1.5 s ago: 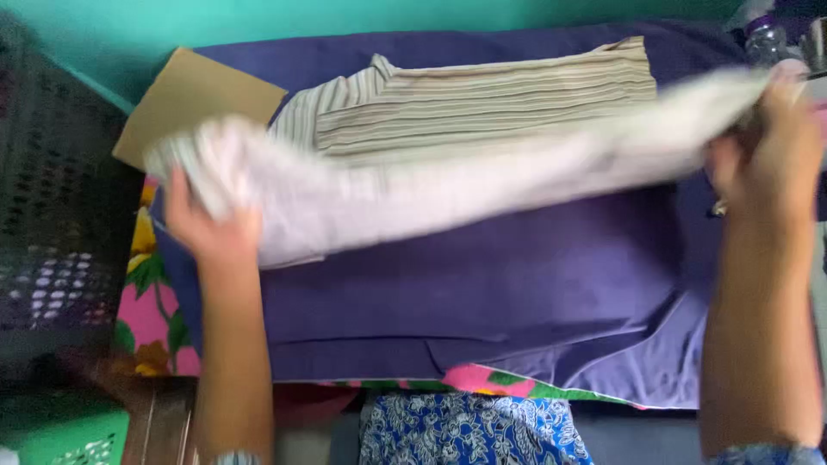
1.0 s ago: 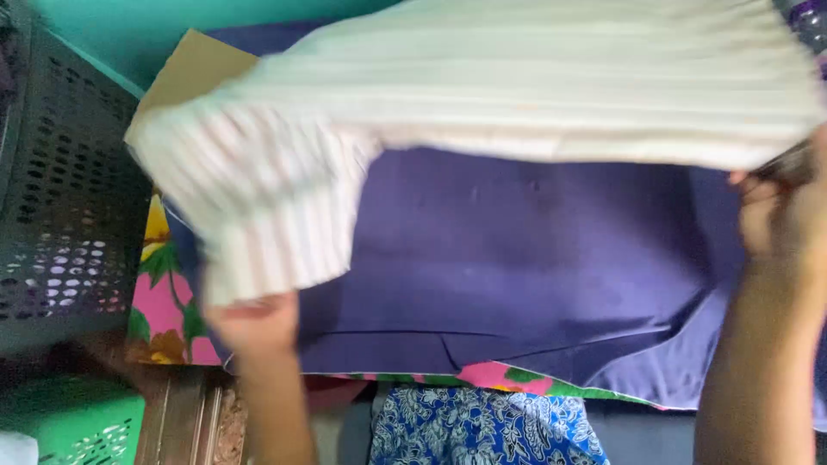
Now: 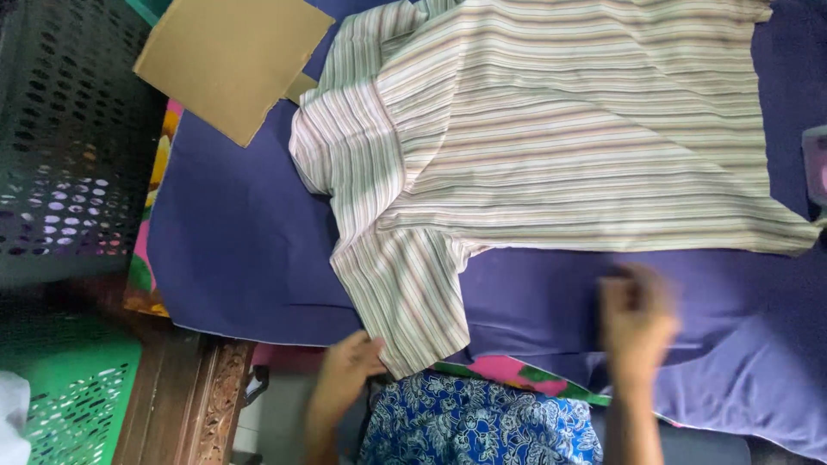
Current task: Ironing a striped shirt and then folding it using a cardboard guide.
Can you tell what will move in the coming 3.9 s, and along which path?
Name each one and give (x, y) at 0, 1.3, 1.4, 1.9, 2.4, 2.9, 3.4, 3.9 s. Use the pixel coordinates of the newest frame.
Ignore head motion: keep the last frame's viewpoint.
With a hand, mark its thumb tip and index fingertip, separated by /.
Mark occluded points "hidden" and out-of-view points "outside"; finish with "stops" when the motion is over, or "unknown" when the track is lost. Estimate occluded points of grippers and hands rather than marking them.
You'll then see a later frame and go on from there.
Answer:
striped short-sleeved shirt: (536, 142) (539, 124) (539, 120) (538, 119) (535, 121) (540, 121) (535, 121) (533, 128)
left hand: (378, 339)/(387, 339) (343, 97)/(345, 92) (344, 103)/(341, 94) (315, 172)/(328, 162) (337, 167)/(311, 139) (343, 181)/(294, 131) (340, 181)/(285, 139) (339, 189)/(280, 156)
right hand: (616, 282)/(627, 268) (458, 219)/(492, 179) (460, 234)/(488, 200) (473, 219)/(483, 208) (473, 237)/(492, 224) (396, 279)/(393, 270) (422, 252)/(422, 240) (449, 250)/(441, 211)

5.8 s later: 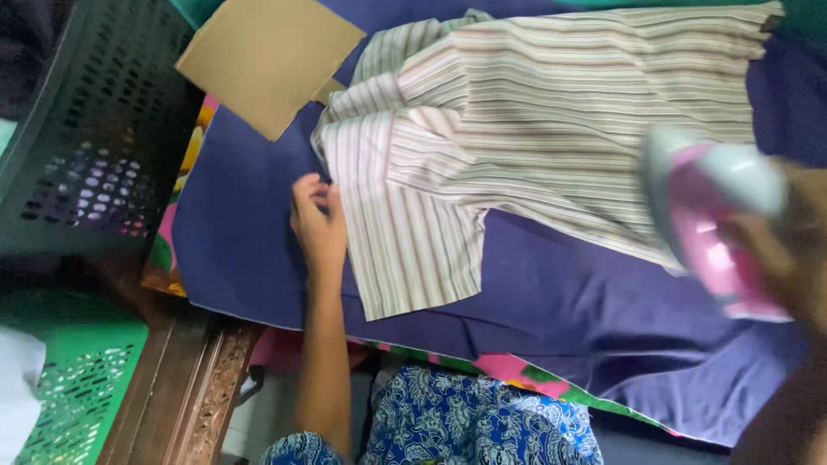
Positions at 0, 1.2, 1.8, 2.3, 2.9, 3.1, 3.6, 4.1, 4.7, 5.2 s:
pink and white iron: (717, 220) (420, 218) (407, 222) (440, 289) (443, 303) (457, 309) (488, 274) (477, 273) (419, 254) (451, 288)
left hand: (334, 186)/(319, 179) (319, 197)/(320, 187) (300, 200)/(300, 192) (312, 202)/(313, 197) (315, 201)/(317, 197) (326, 205)/(326, 203) (386, 233)/(377, 213) (401, 295)/(372, 259) (327, 315)/(308, 284) (281, 277)/(270, 251)
right hand: (715, 230)/(746, 169) (390, 221)/(385, 184) (374, 225)/(362, 189) (397, 310)/(387, 274) (412, 351)/(379, 318) (425, 345)/(401, 304) (471, 261)/(480, 229) (457, 261)/(465, 224) (376, 259)/(366, 223) (414, 302)/(400, 265)

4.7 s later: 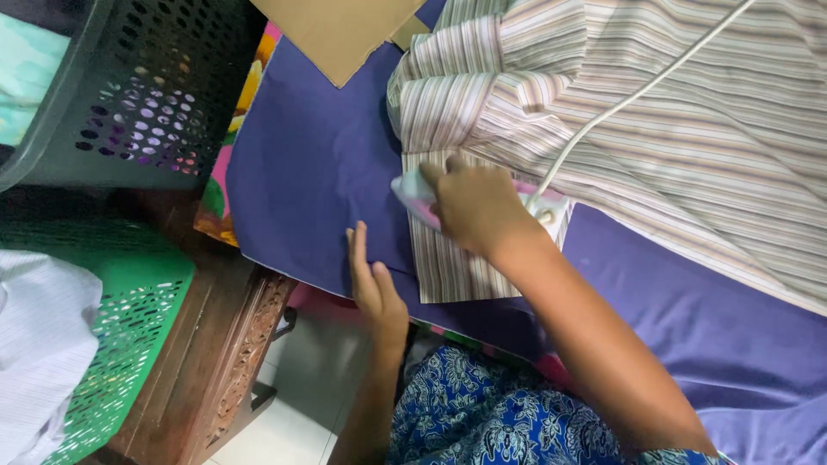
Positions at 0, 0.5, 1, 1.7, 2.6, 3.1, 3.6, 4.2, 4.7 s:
pink and white iron: (485, 209) (516, 250) (504, 214) (499, 231) (533, 219) (581, 250) (515, 233) (537, 263) (521, 225)
left hand: (378, 261)/(361, 226) (333, 215)/(324, 187) (390, 194)/(374, 162) (353, 188)/(345, 164) (444, 203)/(435, 165) (439, 234)/(427, 190) (380, 253)/(377, 222) (380, 258)/(386, 240) (370, 255)/(377, 239)
right hand: (436, 209)/(429, 169) (472, 260)/(460, 218) (466, 203)/(481, 171) (445, 243)/(441, 206) (497, 199)/(526, 168) (544, 247)/(548, 209) (470, 256)/(457, 220) (489, 300)/(460, 270) (474, 227)/(476, 193)

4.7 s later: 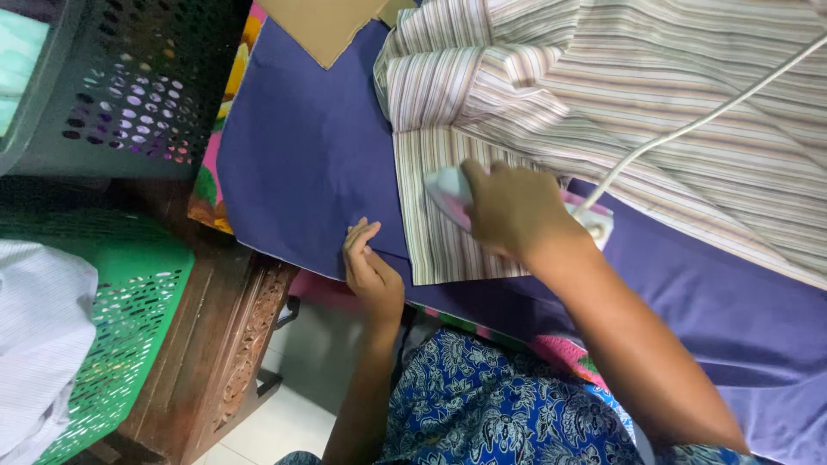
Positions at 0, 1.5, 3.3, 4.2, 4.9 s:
striped short-sleeved shirt: (620, 103) (620, 103) (651, 114) (596, 185) outside
pink and white iron: (517, 209) (661, 238) outside stops
left hand: (367, 242)/(372, 226) (488, 154)/(476, 114) (375, 183)/(390, 160) (268, 173)/(250, 150) outside
right hand: (469, 212)/(471, 177) (611, 229)/(631, 200) unknown

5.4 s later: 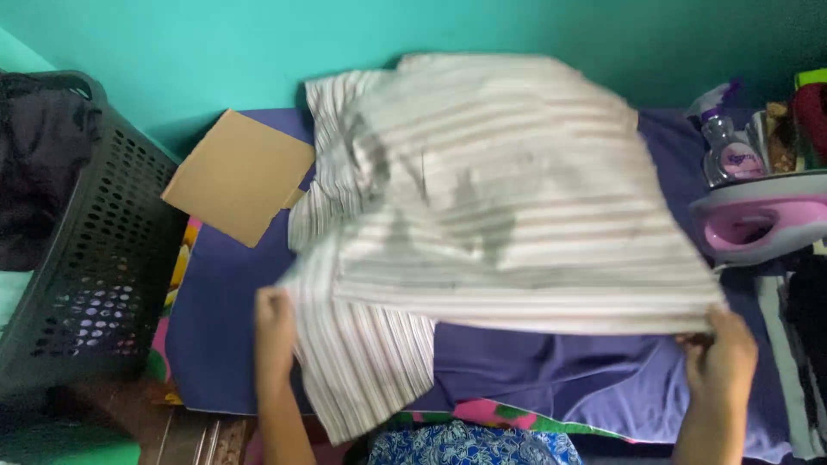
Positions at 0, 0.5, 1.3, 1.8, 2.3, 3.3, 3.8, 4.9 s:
striped short-sleeved shirt: (491, 220) (482, 248) (472, 256) (476, 248) (466, 245) (498, 276) stops
left hand: (276, 292)/(282, 296) (282, 346)/(274, 348) (345, 125)/(320, 113) (314, 107)/(310, 114) (317, 96)/(315, 91) (468, 206)/(458, 178) (442, 193)/(440, 173) (386, 354)/(377, 333)
right hand: (718, 313)/(706, 320) (676, 392)/(712, 379) (587, 141)/(599, 129) (602, 118)/(624, 117) (600, 107)/(615, 104) (527, 193)/(537, 163) (562, 194)/(569, 168) (659, 326)/(672, 302)

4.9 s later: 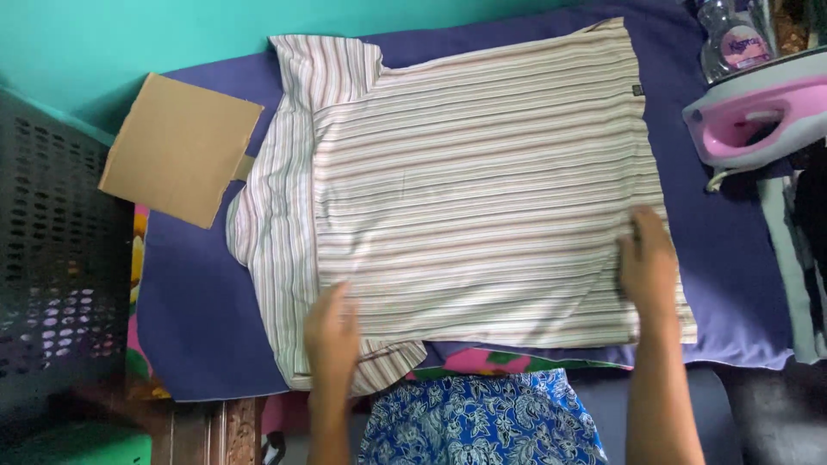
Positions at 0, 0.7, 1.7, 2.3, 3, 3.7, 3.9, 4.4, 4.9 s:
striped short-sleeved shirt: (459, 207) (469, 213) (484, 221) (463, 225) (463, 225) (463, 225) (463, 225) (463, 225) (456, 212)
left hand: (353, 304)/(341, 285) (289, 362)/(289, 359) (310, 368)/(296, 366) (409, 258)/(397, 226) (389, 252)/(371, 221) (399, 202)/(388, 171) (435, 201)/(418, 167) (245, 248)/(220, 241) (241, 239)/(242, 247)
right hand: (626, 241)/(638, 215) (702, 321)/(719, 337) (663, 307)/(669, 287) (627, 272)/(642, 239) (574, 222)/(585, 192) (589, 148)/(600, 121) (563, 150)/(571, 121) (584, 138)/(589, 122) (290, 269)/(274, 232)

